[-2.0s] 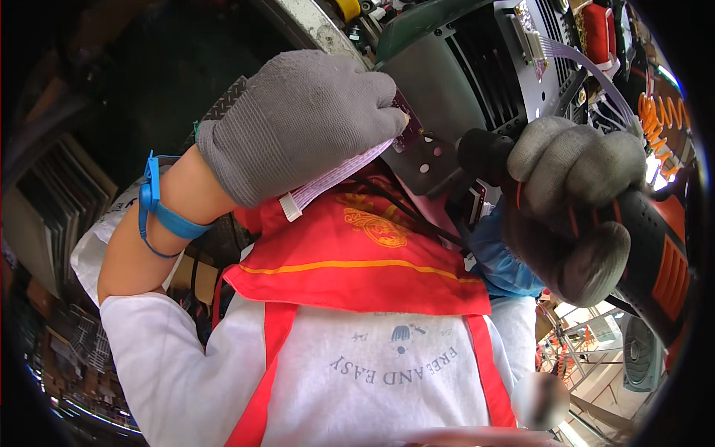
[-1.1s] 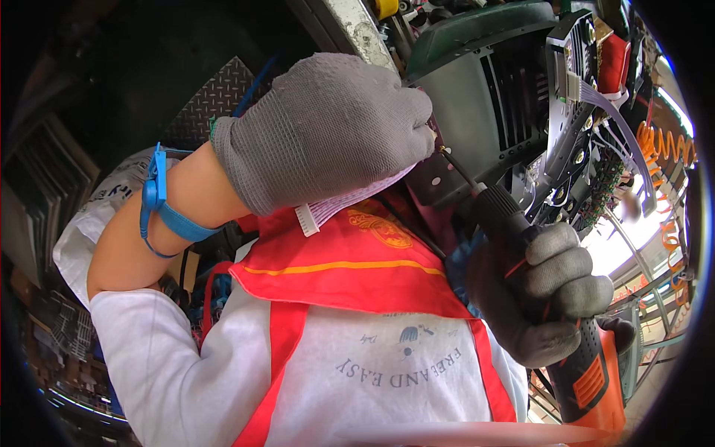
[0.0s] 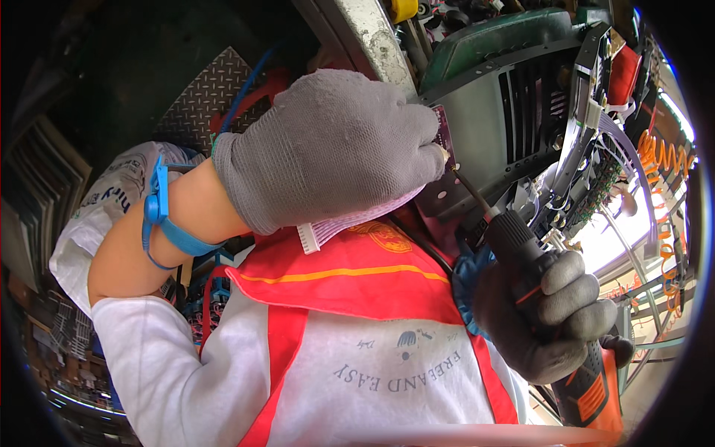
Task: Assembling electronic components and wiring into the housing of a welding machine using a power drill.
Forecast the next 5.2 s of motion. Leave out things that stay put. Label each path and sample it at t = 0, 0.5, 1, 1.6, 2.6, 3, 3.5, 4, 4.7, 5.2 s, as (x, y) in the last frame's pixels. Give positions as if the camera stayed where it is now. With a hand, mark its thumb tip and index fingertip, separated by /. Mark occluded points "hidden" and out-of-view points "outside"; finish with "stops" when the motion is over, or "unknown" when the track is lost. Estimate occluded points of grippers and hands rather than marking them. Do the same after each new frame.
orange and black power drill: (553, 318) (550, 316) (549, 315) (559, 317) (562, 323) (556, 320) (610, 291) (625, 298) (633, 306) (620, 296)
purple circuit board with ribbon cable: (442, 132) (444, 132) (444, 133) (438, 136) (434, 137) (431, 138) (467, 176) stops
handful of brass screws: hidden hidden hidden hidden hidden hidden (337, 86) (436, 178) (467, 195) hidden
left hand: (411, 161)/(426, 158) (413, 162)/(433, 160) (411, 162)/(436, 161) (403, 165)/(436, 160) (407, 163)/(431, 162) (398, 164)/(431, 163) (383, 7)/(405, 6) (530, 69)/(487, 148) (554, 88)/(519, 164) (445, 164)/(494, 66)
right hand: (575, 353)/(560, 340) (571, 356)/(552, 344) (574, 364)/(553, 342) (574, 341)/(562, 328) (571, 341)/(555, 326) (569, 336)/(556, 322) (637, 370)/(632, 348) (636, 383)/(637, 357) (637, 381)/(640, 353) (641, 389)/(645, 360)

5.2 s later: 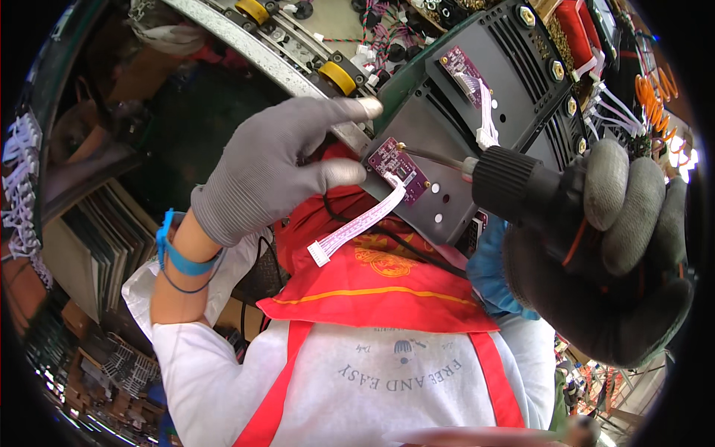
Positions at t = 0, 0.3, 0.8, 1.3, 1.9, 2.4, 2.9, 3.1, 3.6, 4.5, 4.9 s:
orange and black power drill: (564, 207) (547, 224) (521, 208) (481, 193) (465, 186) (565, 224) (540, 225) (538, 222) (548, 222) (529, 214) (522, 206)
left hand: (365, 166)/(379, 97) (346, 170)/(389, 131) (363, 157)/(383, 131) (365, 189)/(346, 162) (385, 183)/(377, 175) (402, 214)/(407, 207) (425, 218)/(413, 212) (424, 217)/(413, 211) (421, 213)/(419, 205) (417, 212)/(416, 207) (425, 209)/(412, 208)
right hand: (675, 311)/(661, 268) (629, 350)/(620, 294) (612, 330)/(596, 268) (582, 291)/(546, 231) (549, 285)/(544, 239) (650, 259)/(633, 250) (596, 275)/(590, 272) (595, 268)/(594, 267) (607, 253)/(610, 269) (589, 248)/(596, 244) (563, 244)/(567, 235)

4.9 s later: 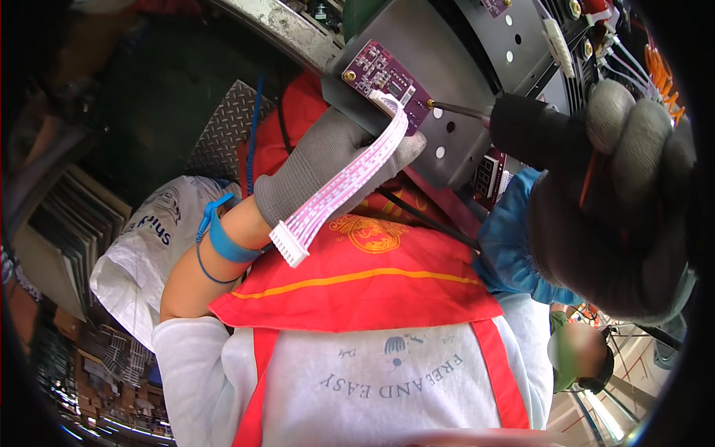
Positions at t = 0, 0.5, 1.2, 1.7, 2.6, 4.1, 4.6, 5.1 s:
orange and black power drill: (581, 151) (608, 176) (578, 306) (570, 319) (568, 300) (566, 258) (553, 260) (581, 293)
purple circuit board with ribbon cable: (388, 87) (385, 83) (358, 68) stops
purple circuit board with ribbon cable: hidden hidden (486, 174) (486, 174) (486, 174) (482, 180) (471, 179) (500, 184)
dark metal housing panel: (438, 67) (436, 59) (424, 81) stops
left hand: (421, 147)/(402, 146) (422, 149)/(408, 141) (494, 210)/(486, 204) (494, 222)/(489, 235) (516, 250)/(485, 234) (463, 195)/(480, 177) (450, 184)/(459, 179) (506, 157)/(499, 127)
right hand: (635, 218)/(644, 207) (639, 155)/(645, 107) (595, 347)/(595, 328) (581, 358)/(586, 341) (589, 336)/(594, 322) (597, 281)/(603, 259) (578, 283)/(580, 256) (622, 336)/(634, 319)

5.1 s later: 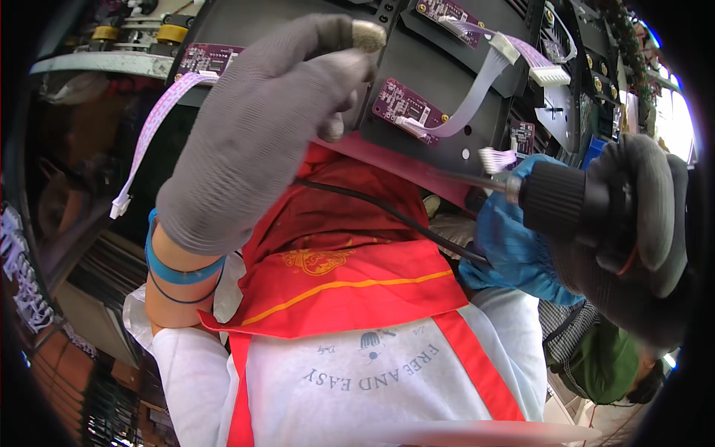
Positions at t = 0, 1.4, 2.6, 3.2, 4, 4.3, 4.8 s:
orange and black power drill: (598, 207) (616, 198) (581, 160) (552, 148) (503, 127) (575, 207) (637, 251)
left hand: (354, 63)/(368, 48) (340, 110)/(414, 126) (359, 124)/(374, 92) (348, 135)/(379, 87) (343, 125)/(370, 91) (368, 160)/(383, 99) (537, 151)/(524, 155)

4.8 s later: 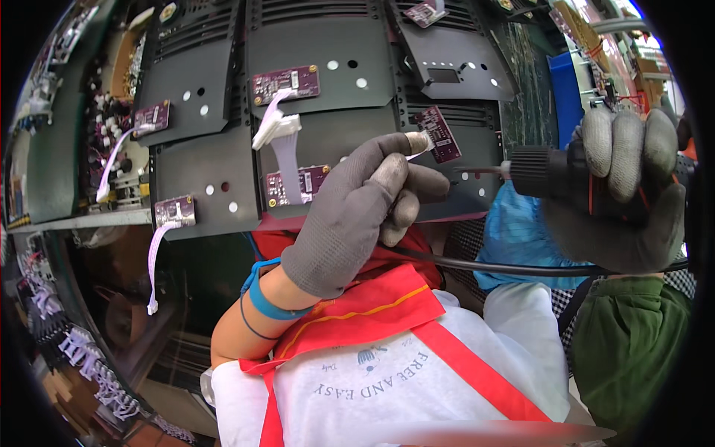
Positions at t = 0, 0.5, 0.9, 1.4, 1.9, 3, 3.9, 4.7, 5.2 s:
orange and black power drill: (592, 179) (574, 128) (569, 126) (575, 153) (599, 161) (548, 208) (541, 214) (500, 240) (491, 245)
purple circuit board with ribbon cable: (438, 134) (438, 134) (438, 134) (438, 134) (455, 160) (429, 198) stops
left hand: (397, 150)/(418, 150) (390, 107)/(422, 125) (389, 112)/(427, 119) (406, 126)/(414, 147) (415, 153)/(427, 141) (424, 225)/(434, 207) (420, 225)/(429, 209) (386, 219)/(407, 232) (380, 207)/(414, 240)
right hand: (676, 205)/(655, 177) (676, 165)/(637, 125) (653, 153)/(611, 104) (650, 171)/(624, 120) (637, 161)/(618, 111) (606, 240)/(578, 198) (552, 250)/(549, 210) (578, 309)/(574, 262) (560, 313)/(557, 264)

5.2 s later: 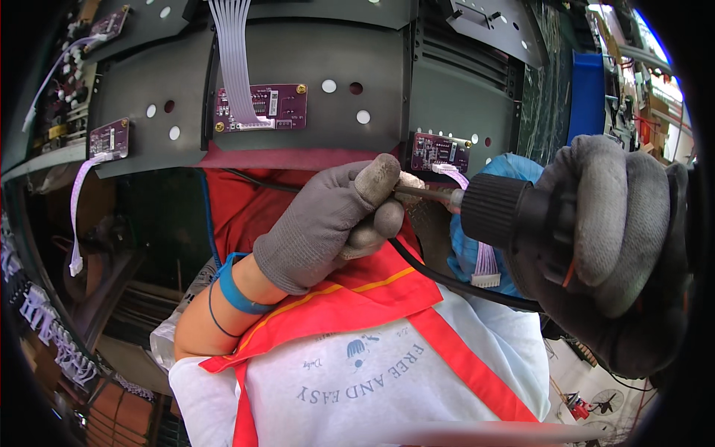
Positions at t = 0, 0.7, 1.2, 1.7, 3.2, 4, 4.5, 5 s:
orange and black power drill: (559, 229) (559, 213) (565, 211) (553, 261) hidden hidden hidden hidden
left hand: (382, 147)/(418, 200) (399, 180)/(406, 202) (404, 189)/(410, 208) (376, 175)/(383, 206) outside outside outside outside
right hand: (637, 340)/(639, 275) (636, 335)/(635, 270) (611, 300)/(603, 234) (555, 324)/(563, 256) unknown

